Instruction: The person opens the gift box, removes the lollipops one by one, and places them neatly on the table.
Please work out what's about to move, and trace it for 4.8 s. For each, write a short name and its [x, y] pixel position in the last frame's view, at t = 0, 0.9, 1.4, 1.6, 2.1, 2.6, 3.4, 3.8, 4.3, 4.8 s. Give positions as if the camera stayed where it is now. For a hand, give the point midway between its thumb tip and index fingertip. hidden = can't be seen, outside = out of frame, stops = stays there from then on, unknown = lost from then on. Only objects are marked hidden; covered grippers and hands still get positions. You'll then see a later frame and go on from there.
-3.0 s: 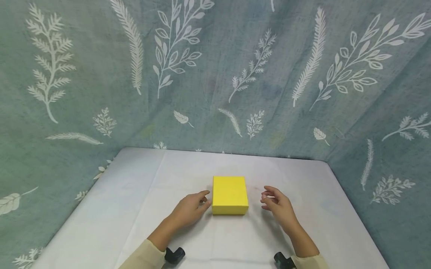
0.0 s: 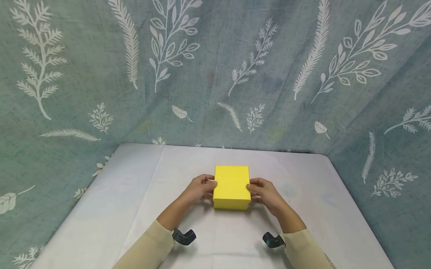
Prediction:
yellow gift box lid: [232, 183] [233, 193] [233, 188] [234, 182] [234, 172] [229, 169] [215, 178] [197, 184] [180, 192] [172, 192]
left hand: [209, 179] [207, 178] [209, 173] [208, 170] [208, 169] [206, 172] [190, 184] [172, 191] [154, 198] [147, 198]
right hand: [238, 182] [239, 181] [244, 174] [245, 171] [241, 172] [239, 175] [223, 183] [207, 189] [188, 198] [180, 198]

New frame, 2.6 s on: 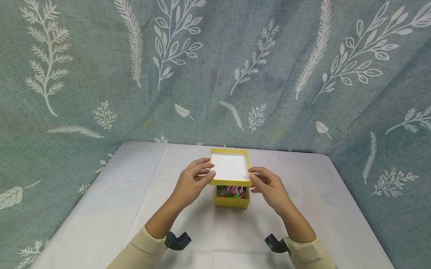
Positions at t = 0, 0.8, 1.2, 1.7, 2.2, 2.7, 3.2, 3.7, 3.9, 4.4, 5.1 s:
yellow gift box lid: [230, 167] [216, 175] [199, 181] [182, 189] [174, 189] [166, 189] stops
left hand: [207, 169] [192, 181] [174, 188] [157, 195] [150, 195] [143, 192] [143, 192] [143, 192] [144, 192] [143, 183] [192, 185]
right hand: [240, 173] [224, 181] [209, 187] [190, 195] [182, 195] [174, 193] [174, 193] [174, 192] [175, 192] [178, 197] [201, 183]

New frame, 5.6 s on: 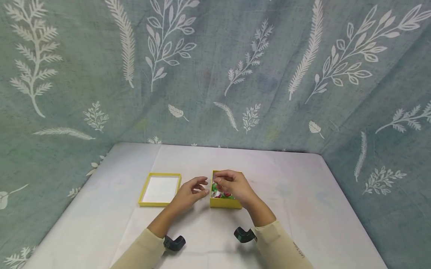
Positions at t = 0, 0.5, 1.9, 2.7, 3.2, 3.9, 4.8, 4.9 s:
green lollipop: [215, 188] [215, 188] [217, 184] [216, 185] [216, 185] [215, 183] [218, 178] [219, 177]
right hand: [208, 177] [213, 173] [206, 185] [205, 187] [205, 185] [206, 180] [208, 176] [209, 175]

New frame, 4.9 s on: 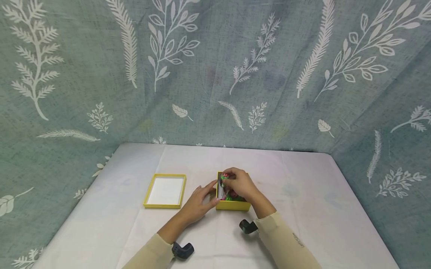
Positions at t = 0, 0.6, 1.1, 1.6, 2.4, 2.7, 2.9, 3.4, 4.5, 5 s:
green lollipop: [224, 179] [235, 173] [248, 175] [261, 179] stops
right hand: [214, 176] [226, 170] [239, 171] [251, 175] [253, 177] [252, 178] [252, 176] [252, 175] [251, 174] [254, 174]

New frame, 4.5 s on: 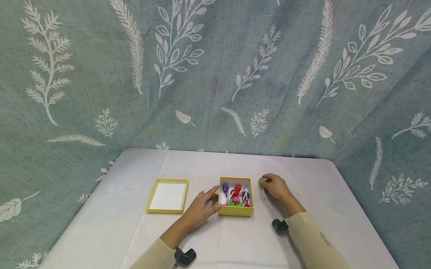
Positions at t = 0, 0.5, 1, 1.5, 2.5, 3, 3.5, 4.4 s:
purple lollipop: [225, 188] [225, 188] [225, 188] [225, 188] [225, 186] [224, 188] [225, 186] [231, 181]
right hand: [253, 179] [256, 179] [245, 174] [227, 178] [217, 185] [214, 188] [214, 185] [221, 179]

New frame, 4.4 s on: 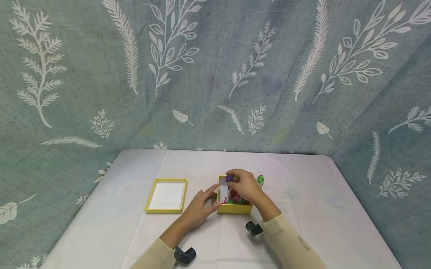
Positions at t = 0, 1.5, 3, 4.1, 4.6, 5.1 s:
purple lollipop: [230, 179] [259, 173] [271, 179] stops
right hand: [219, 177] [248, 171] [261, 176] [261, 177] [258, 173] [248, 173]

